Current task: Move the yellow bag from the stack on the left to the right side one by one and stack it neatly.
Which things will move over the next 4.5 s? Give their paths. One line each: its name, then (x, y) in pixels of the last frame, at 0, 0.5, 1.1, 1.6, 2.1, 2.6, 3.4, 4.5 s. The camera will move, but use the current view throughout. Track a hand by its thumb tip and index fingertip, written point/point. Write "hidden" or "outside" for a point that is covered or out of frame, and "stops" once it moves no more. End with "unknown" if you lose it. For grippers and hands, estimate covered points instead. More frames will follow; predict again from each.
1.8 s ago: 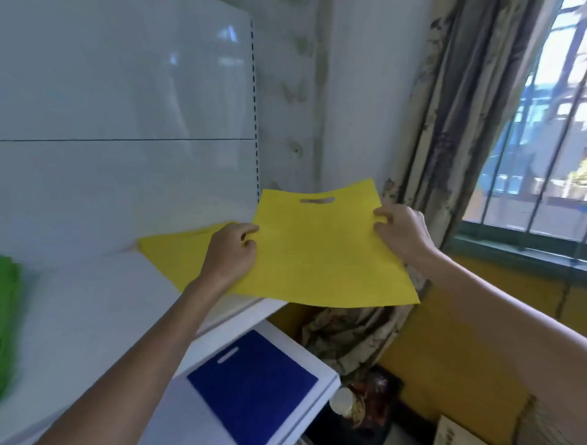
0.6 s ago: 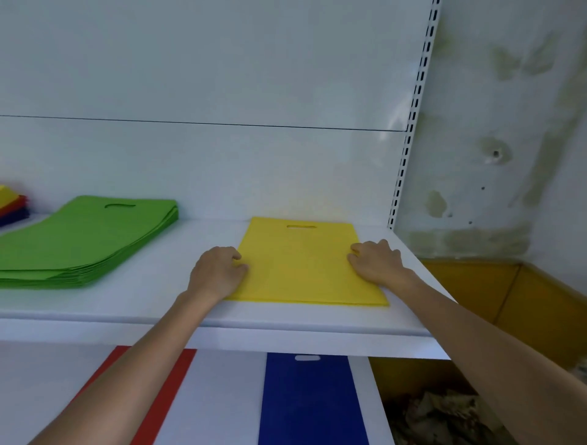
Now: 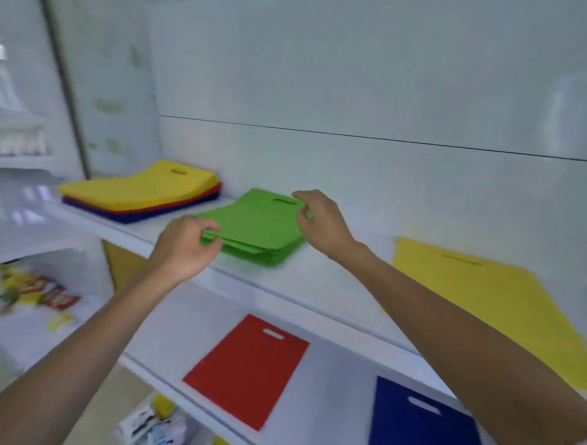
yellow bag with cut-out handle: (145, 186) (145, 186) (145, 186) (145, 186) (144, 188) (147, 183) (246, 279) (534, 315)
left hand: (218, 238)/(220, 227) (50, 199)/(59, 192) (80, 170)/(88, 164) (113, 172)/(120, 165) (112, 176)/(118, 165) (111, 170)/(121, 163) (208, 231)/(226, 224) (434, 268)/(446, 250)
right hand: (303, 212)/(295, 194) (123, 179)/(124, 162) (141, 159)/(143, 146) (180, 162)/(189, 151) (178, 190)/(192, 196) (181, 184)/(185, 185) (291, 288)/(313, 270) outside

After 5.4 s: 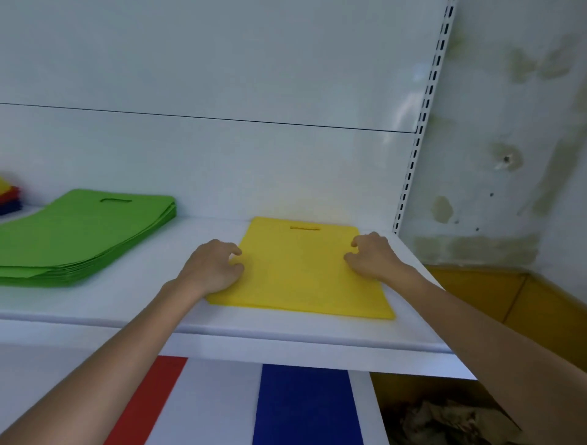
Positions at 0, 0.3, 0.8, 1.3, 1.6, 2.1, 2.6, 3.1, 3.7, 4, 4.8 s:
yellow bag with cut-out handle: (301, 266) (246, 230) stops
yellow bag with cut-out handle: (4, 186) (4, 186) (4, 186) (4, 186) (4, 186) (4, 186) outside outside (133, 253) (278, 428) (393, 278)
left hand: (239, 259)/(241, 246) (126, 236)/(132, 221) outside outside outside outside outside outside outside (32, 319)/(95, 270) (293, 234)/(305, 211)
right hand: (347, 252)/(354, 249) (248, 218)/(247, 209) outside outside outside outside outside outside outside/(5, 197) unknown

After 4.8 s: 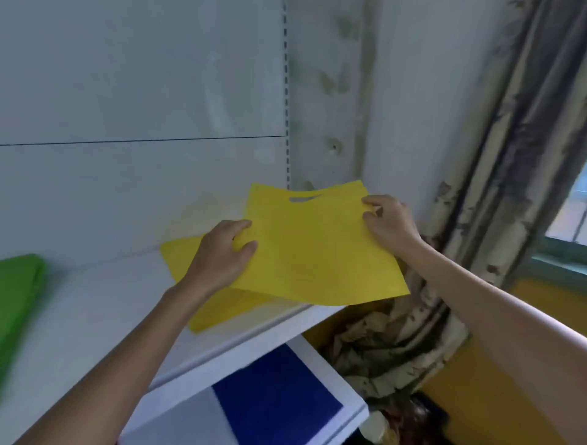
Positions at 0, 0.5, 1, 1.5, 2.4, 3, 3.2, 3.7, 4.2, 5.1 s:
yellow bag with cut-out handle: (314, 248) (239, 258) (240, 268) (222, 254) stops
left hand: (253, 237)/(251, 215) (198, 277)/(188, 261) (195, 280)/(197, 276) (127, 280)/(125, 270) unknown
right hand: (369, 213)/(365, 197) (286, 237)/(280, 234) (286, 242)/(286, 242) (228, 230)/(220, 228) unknown

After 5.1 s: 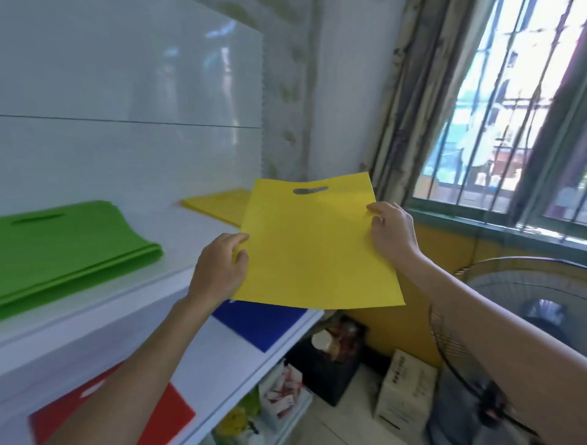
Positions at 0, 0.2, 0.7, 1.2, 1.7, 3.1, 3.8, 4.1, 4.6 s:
yellow bag with cut-out handle: (314, 246) (347, 253) (330, 205) (254, 193) (245, 214) hidden hidden hidden (232, 203)
left hand: (242, 248)/(246, 231) (287, 247)/(290, 234) (290, 199)/(290, 191) (230, 196)/(223, 189) (228, 212)/(221, 212) outside unknown
right hand: (381, 218)/(369, 204) (404, 228)/(397, 215) (369, 188)/(366, 179) (283, 175)/(278, 166) (269, 198)/(265, 200) outside outside outside outside

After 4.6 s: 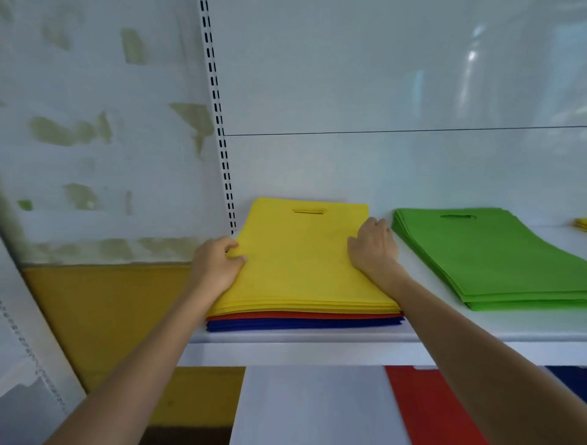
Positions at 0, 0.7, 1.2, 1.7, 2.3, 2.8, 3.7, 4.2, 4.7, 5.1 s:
yellow bag with cut-out handle: (301, 252) (300, 242) (500, 253) outside outside outside outside outside stops
left hand: (244, 253)/(237, 240) (234, 239)/(228, 234) (384, 228)/(393, 215) outside outside outside outside outside outside (379, 355)/(371, 326)
right hand: (354, 235)/(369, 227) (367, 220)/(375, 213) outside/(584, 204) unknown

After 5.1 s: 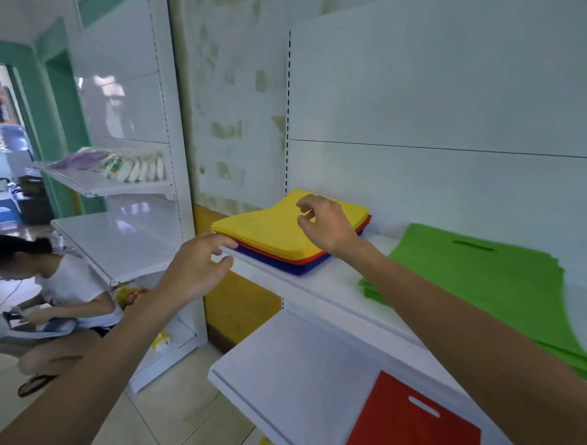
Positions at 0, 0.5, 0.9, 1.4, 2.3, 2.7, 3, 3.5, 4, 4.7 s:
yellow bag with cut-out handle: (280, 226) (280, 226) (280, 226) (283, 220) (414, 285) hidden hidden hidden outside outside
left hand: (231, 253)/(240, 243) (245, 211)/(251, 208) (252, 209)/(257, 208) (255, 205)/(255, 208) (365, 240)/(380, 229) outside outside outside outside outside
right hand: (301, 214)/(298, 203) (332, 213)/(333, 206) (343, 213)/(347, 216) (340, 223)/(351, 225) (545, 301)/(559, 273) unknown

